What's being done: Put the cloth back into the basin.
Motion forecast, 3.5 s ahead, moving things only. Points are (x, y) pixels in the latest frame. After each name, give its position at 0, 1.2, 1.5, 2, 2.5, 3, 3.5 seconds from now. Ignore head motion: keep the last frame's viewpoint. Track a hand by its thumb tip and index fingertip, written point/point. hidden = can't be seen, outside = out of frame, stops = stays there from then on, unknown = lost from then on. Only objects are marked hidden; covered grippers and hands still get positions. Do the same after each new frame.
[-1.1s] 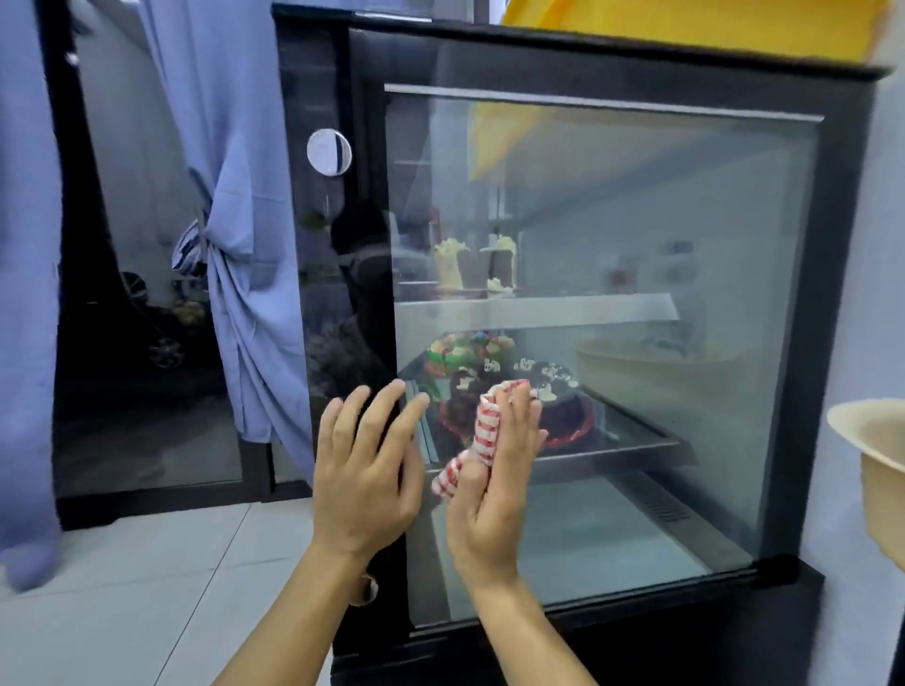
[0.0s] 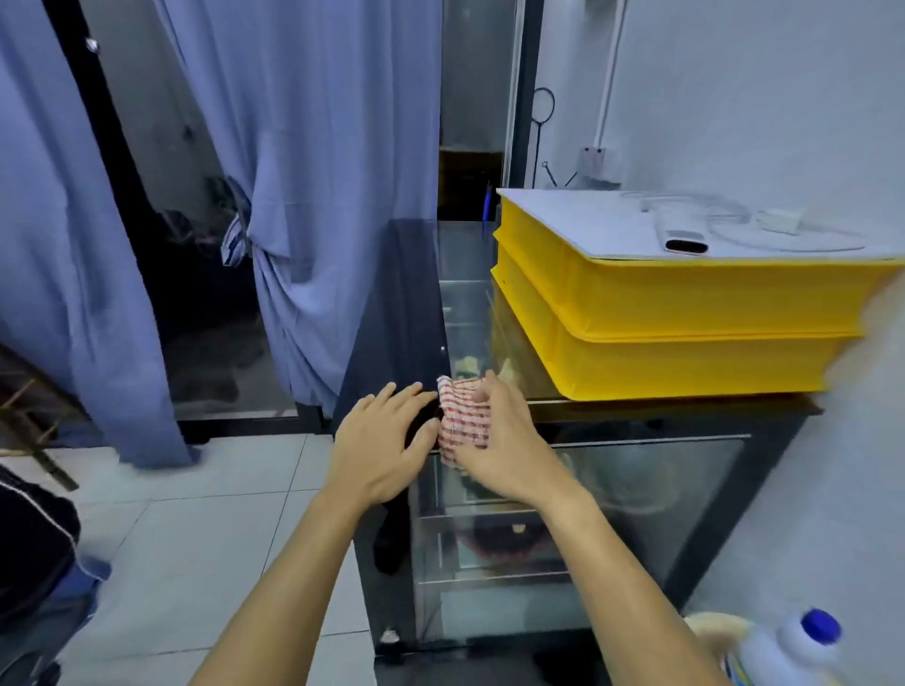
red and white checkered cloth: (462, 416) (450, 375) (458, 393) (554, 484) outside outside outside
left hand: (431, 423)/(432, 395) (457, 331)/(475, 332) (495, 331)/(496, 346) (530, 428)/(542, 428) (692, 643)/(701, 646) outside outside
right hand: (453, 446)/(474, 390) (446, 397)/(476, 341) (529, 345)/(512, 344) (642, 480)/(623, 488) outside outside outside

